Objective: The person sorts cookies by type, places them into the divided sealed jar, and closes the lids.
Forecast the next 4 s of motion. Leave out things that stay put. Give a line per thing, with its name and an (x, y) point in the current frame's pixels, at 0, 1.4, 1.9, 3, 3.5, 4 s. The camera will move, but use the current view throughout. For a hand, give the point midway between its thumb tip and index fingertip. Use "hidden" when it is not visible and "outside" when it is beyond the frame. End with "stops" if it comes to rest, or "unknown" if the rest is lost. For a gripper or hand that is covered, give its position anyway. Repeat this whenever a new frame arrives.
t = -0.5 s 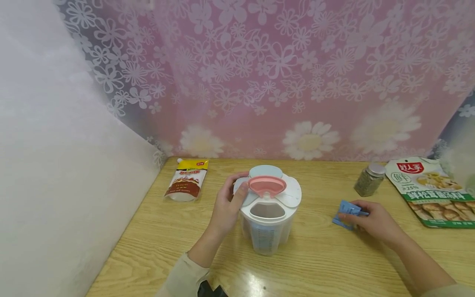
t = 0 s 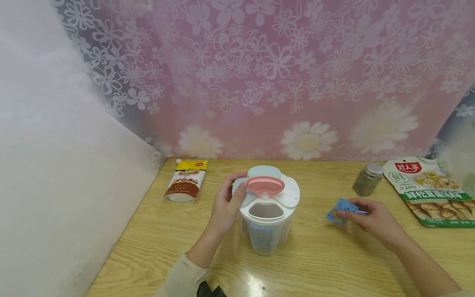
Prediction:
small blue cookie packet: (341, 212) (321, 215) (302, 214) (260, 215) stops
right hand: (345, 207) (326, 209) (310, 208) (287, 201) (315, 202) (331, 206)

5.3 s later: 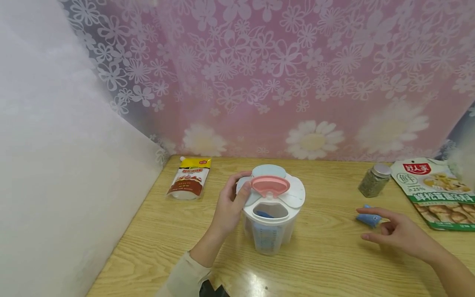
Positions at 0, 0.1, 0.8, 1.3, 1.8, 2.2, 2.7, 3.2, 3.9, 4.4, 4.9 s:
small blue cookie packet: (369, 217) (369, 217) (369, 214) (369, 212) (357, 212) (358, 213) (352, 212) (345, 212) (319, 213) (288, 200) (275, 211)
right hand: (366, 221) (366, 220) (375, 212) (375, 218) (365, 210) (360, 211) (356, 214) (350, 213) (333, 205) (302, 201) (287, 210)

